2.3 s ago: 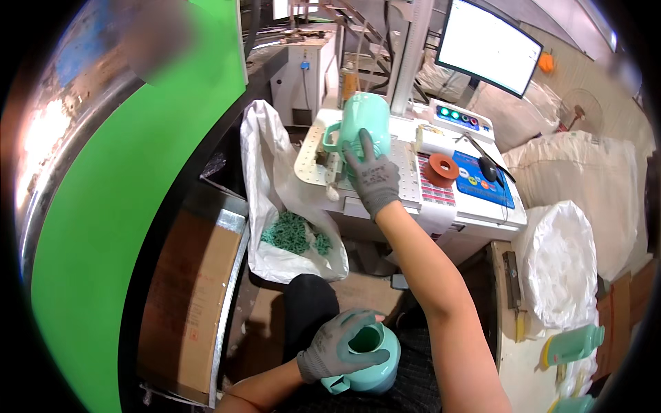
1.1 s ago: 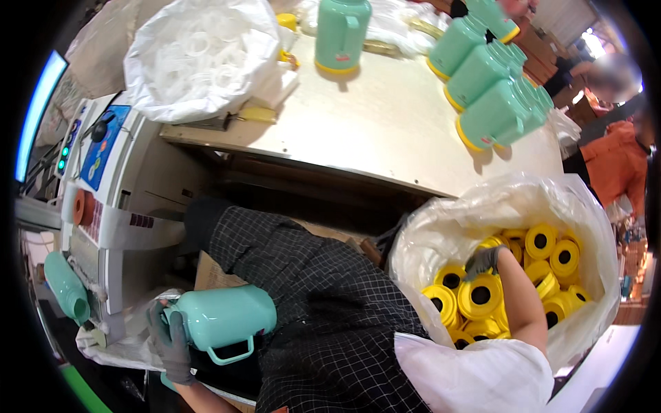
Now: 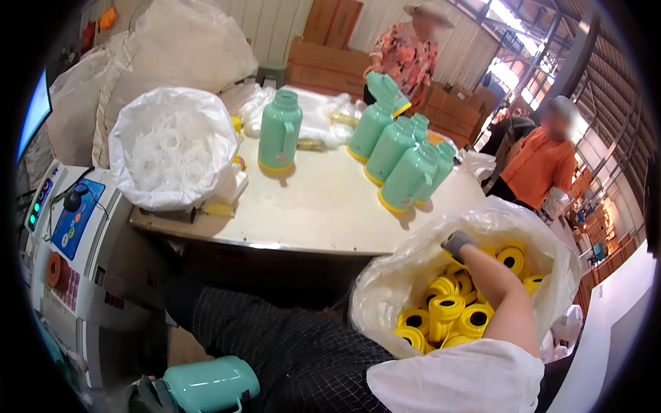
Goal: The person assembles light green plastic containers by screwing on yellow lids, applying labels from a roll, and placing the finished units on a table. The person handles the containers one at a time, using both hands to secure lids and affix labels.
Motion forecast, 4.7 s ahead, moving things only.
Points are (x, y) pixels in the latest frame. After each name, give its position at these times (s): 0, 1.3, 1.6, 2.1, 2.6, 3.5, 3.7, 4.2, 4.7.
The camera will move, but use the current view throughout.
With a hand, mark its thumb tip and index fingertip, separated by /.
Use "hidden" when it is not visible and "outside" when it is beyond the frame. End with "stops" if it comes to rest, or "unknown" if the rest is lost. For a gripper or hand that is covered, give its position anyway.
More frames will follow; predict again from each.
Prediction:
light green plastic jug: (210, 385) (170, 371) (162, 359) (157, 330) (311, 151) (287, 139) stops
light green plastic jug: hidden hidden hidden hidden hidden hidden outside hidden (237, 393)
yellow round lid: hidden (164, 316) (169, 290) (188, 297) (300, 188) (283, 176) stops
left hand: (159, 383)/(148, 376) outside/(175, 404) (162, 412)/(145, 411) (134, 341)/(106, 326) (181, 370)/(168, 360) outside outside unknown
right hand: (445, 243)/(447, 241) (189, 333)/(166, 305) (182, 296)/(172, 290) (212, 373)/(197, 352) (318, 166)/(324, 161) (215, 312)/(200, 294) (202, 332)/(185, 317) outside (229, 368)/(249, 391)

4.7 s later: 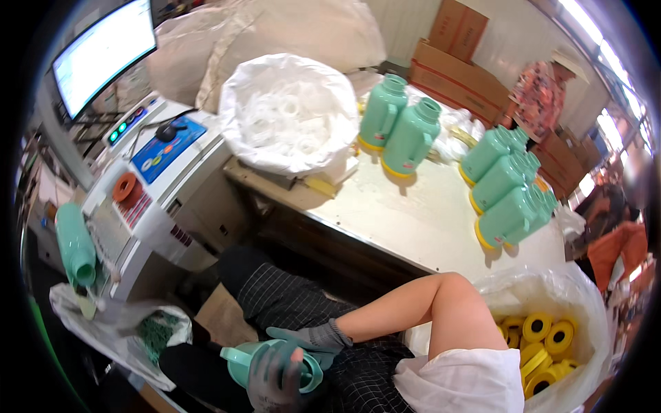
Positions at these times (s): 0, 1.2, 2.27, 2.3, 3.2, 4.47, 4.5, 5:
light green plastic jug: (271, 367) (210, 385) (231, 374) (229, 376) (242, 347) (244, 357) (240, 351) (239, 351)
left hand: (312, 381)/(292, 356) (271, 356)/(214, 324) (280, 364)/(247, 338) (279, 369)/(246, 343) (248, 343)/(220, 317) (252, 352)/(232, 338) (254, 354)/(235, 340) (231, 338)/(214, 321)
right hand: (270, 337)/(276, 364) (266, 360)/(253, 353) (163, 339)/(132, 308) (160, 345)/(129, 311) (290, 114)/(293, 110) (249, 350)/(236, 341) (254, 352)/(242, 343) (248, 362)/(238, 341)

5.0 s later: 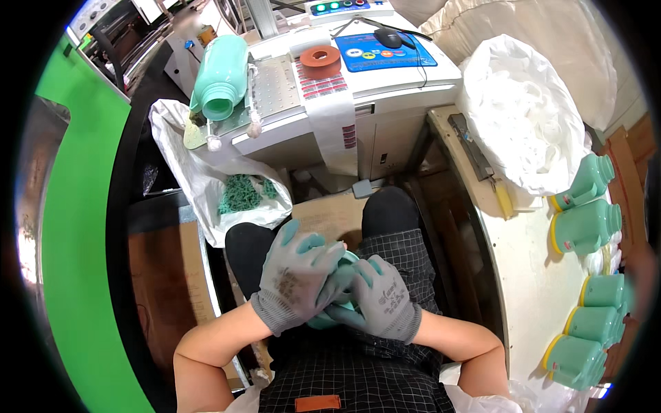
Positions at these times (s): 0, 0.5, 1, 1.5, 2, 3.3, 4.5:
light green plastic jug: (221, 75) (221, 75) (221, 75) (221, 75) (221, 75) (221, 75) (182, 190)
light green plastic jug: (336, 291) (335, 294) (353, 282) (353, 282) (353, 282) (322, 265) (358, 91)
red and white barcode label: hidden hidden hidden (361, 145) (361, 143) (276, 259) (303, 55)
left hand: (344, 278)/(341, 250) (358, 268)/(350, 259) (337, 150)/(318, 148) (329, 161)/(305, 137) (351, 140)/(345, 133) (268, 261)/(269, 265) (236, 248)/(179, 202)
right hand: (335, 307)/(346, 283) (350, 296)/(364, 285) (416, 243)/(418, 226) (360, 151)/(357, 139) (362, 152)/(358, 137) (361, 323)/(388, 266) (377, 150)/(426, 97)

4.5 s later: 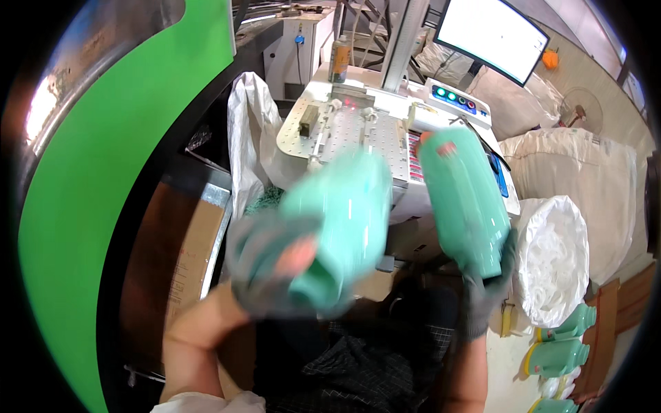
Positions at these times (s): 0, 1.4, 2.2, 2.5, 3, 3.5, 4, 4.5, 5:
light green plastic jug: (339, 222) (372, 339) (364, 341) (372, 349) (385, 322) (426, 344) (435, 350) (505, 374) outside
light green plastic jug: (465, 201) (354, 111) stops
yellow round lid: hidden hidden outside outside (441, 362) (465, 343) (472, 349) (497, 374) outside
left hand: (339, 293)/(323, 229) (333, 291)/(341, 262) (363, 271)/(370, 255) (363, 279)/(367, 262) (315, 270)/(326, 259) (323, 303)/(333, 304) (320, 304)/(328, 302) (442, 354)/(446, 293) (392, 333)/(407, 317)
right hand: (466, 258)/(511, 233) (415, 364)/(442, 344) outside outside (453, 366)/(460, 361) (443, 358)/(471, 335) (460, 369)/(464, 346) (438, 393)/(456, 397) (528, 412)/outside

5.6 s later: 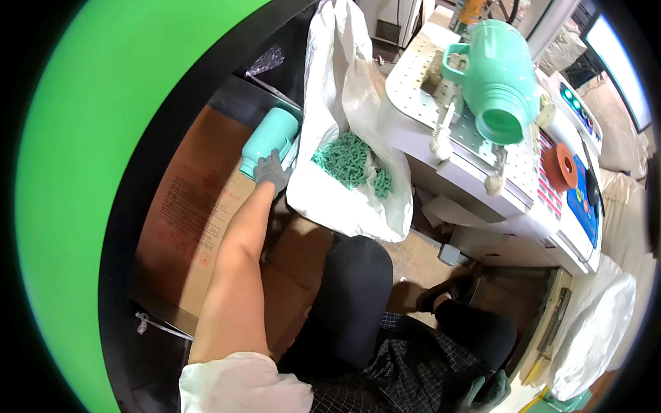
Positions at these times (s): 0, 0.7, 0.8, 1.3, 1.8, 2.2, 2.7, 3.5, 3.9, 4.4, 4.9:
light green plastic jug: (270, 141) (391, 360) (407, 382) (408, 404) outside outside outside (443, 408) (440, 406) (434, 403) (432, 391)
translucent white plastic ring: hidden hidden hidden hidden hidden hidden hidden (607, 324) (480, 370) (464, 369) hidden
left hand: (288, 169)/(272, 151) (312, 357)/(302, 299) outside/(398, 396) outside/(471, 404) outside outside outside (430, 397)/(470, 372) (434, 395)/(458, 372) (441, 376)/(462, 365) (448, 358)/(449, 351)
right hand: (481, 378)/(501, 373) (435, 360)/(435, 289) (462, 355)/(412, 344) outside (460, 326)/(529, 285) (491, 293)/(519, 288) (363, 167)/(374, 140) (608, 321)/(607, 322) (451, 393)/(469, 384) (420, 400)/(444, 389) (431, 397)/(449, 393)

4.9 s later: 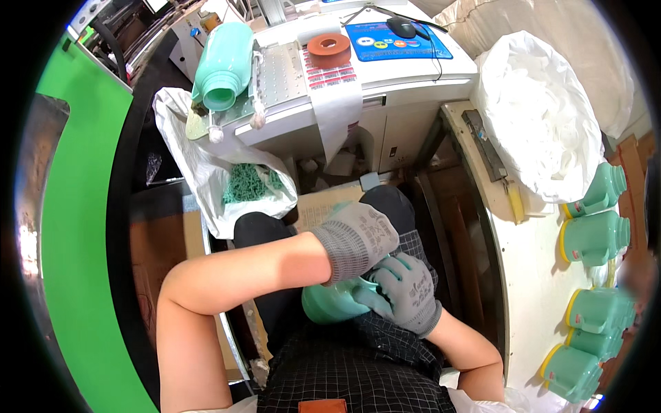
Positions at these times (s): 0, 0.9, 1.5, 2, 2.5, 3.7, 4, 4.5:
light green plastic jug: (223, 65) (223, 65) (223, 65) (223, 65) (223, 65) (199, 99) (271, 306) (276, 298)
light green plastic jug: (339, 287) (351, 275) (351, 275) (351, 275) (353, 267) (390, 94) (243, 61) (236, 61)
red and white barcode label: hidden (362, 147) (365, 143) (326, 221) (331, 275) (336, 54) hidden hidden
left hand: (358, 254)/(360, 248) (348, 148)/(332, 123) (357, 143)/(352, 134) (332, 225)/(328, 217) (324, 286)/(322, 272) (226, 137)/(205, 103) (289, 298)/(263, 257) (280, 289)/(262, 249)
right hand: (359, 296)/(374, 282) (367, 153)/(364, 143) (366, 153)/(364, 139) (425, 201)/(415, 190) (398, 324)/(419, 275) (403, 171)/(452, 126) (228, 110)/(220, 68) (219, 132)/(216, 89)

